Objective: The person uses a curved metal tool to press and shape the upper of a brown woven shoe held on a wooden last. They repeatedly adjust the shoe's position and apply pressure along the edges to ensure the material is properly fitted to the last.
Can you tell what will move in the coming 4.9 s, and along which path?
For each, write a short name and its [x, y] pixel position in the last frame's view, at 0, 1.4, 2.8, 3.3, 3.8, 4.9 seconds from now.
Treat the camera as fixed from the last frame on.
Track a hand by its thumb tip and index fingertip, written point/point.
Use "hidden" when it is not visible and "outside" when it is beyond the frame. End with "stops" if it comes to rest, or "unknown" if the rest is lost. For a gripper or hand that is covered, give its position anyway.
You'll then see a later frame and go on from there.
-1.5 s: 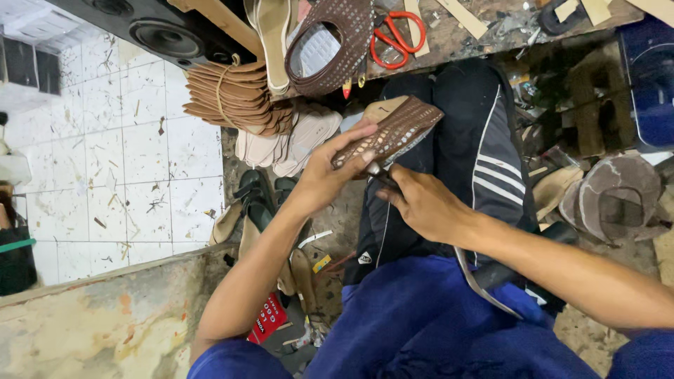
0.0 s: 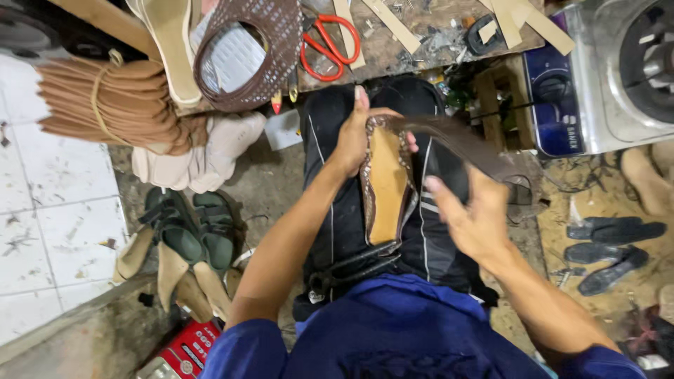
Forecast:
brown woven shoe on wooden last: [386, 181] [389, 185] [389, 187] [385, 188] [383, 192] [421, 203]
curved metal hammer with black handle: [476, 160] [513, 205] [482, 186] [428, 159] [454, 279] [481, 295]
left hand: [358, 91]/[406, 125] [362, 93]/[408, 125] [362, 99]/[405, 128] [360, 91]/[403, 119] [387, 162]/[380, 126] [440, 158]/[432, 126]
right hand: [433, 184]/[438, 168] [477, 201]/[483, 190] [449, 193]/[446, 194] [419, 175]/[431, 166] [478, 256]/[478, 249] [424, 243]/[466, 224]

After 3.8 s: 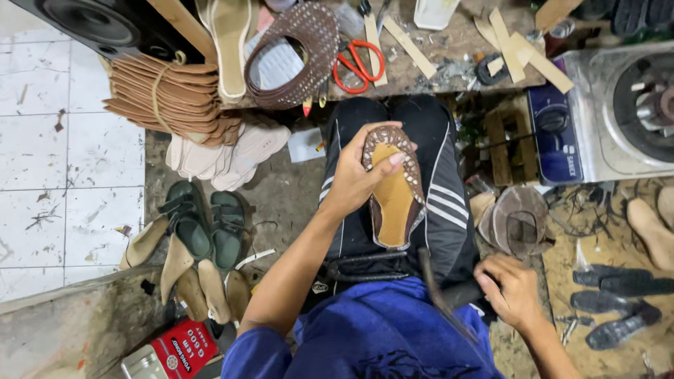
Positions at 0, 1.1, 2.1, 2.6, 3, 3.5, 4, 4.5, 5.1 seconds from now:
brown woven shoe on wooden last: [394, 187] [427, 184] [414, 175] [411, 183] [405, 169] [405, 167] [447, 203] [451, 211] [394, 152]
curved metal hammer with black handle: [455, 295] [478, 284] stops
left hand: [399, 159]/[397, 129] [445, 130]/[441, 104] [395, 204]/[394, 144] [390, 209]/[395, 140] [390, 194]/[384, 140] [380, 179]/[379, 142] [444, 171]/[428, 121] [446, 172]/[435, 135] [421, 157]/[402, 127]
right hand: [480, 274]/[481, 267] [428, 236]/[468, 213] [396, 227]/[433, 222] [394, 228]/[424, 228] [393, 232]/[425, 213] [413, 232]/[447, 193] [432, 212]/[413, 218] [439, 218]/[419, 227] [455, 183]/[470, 146]

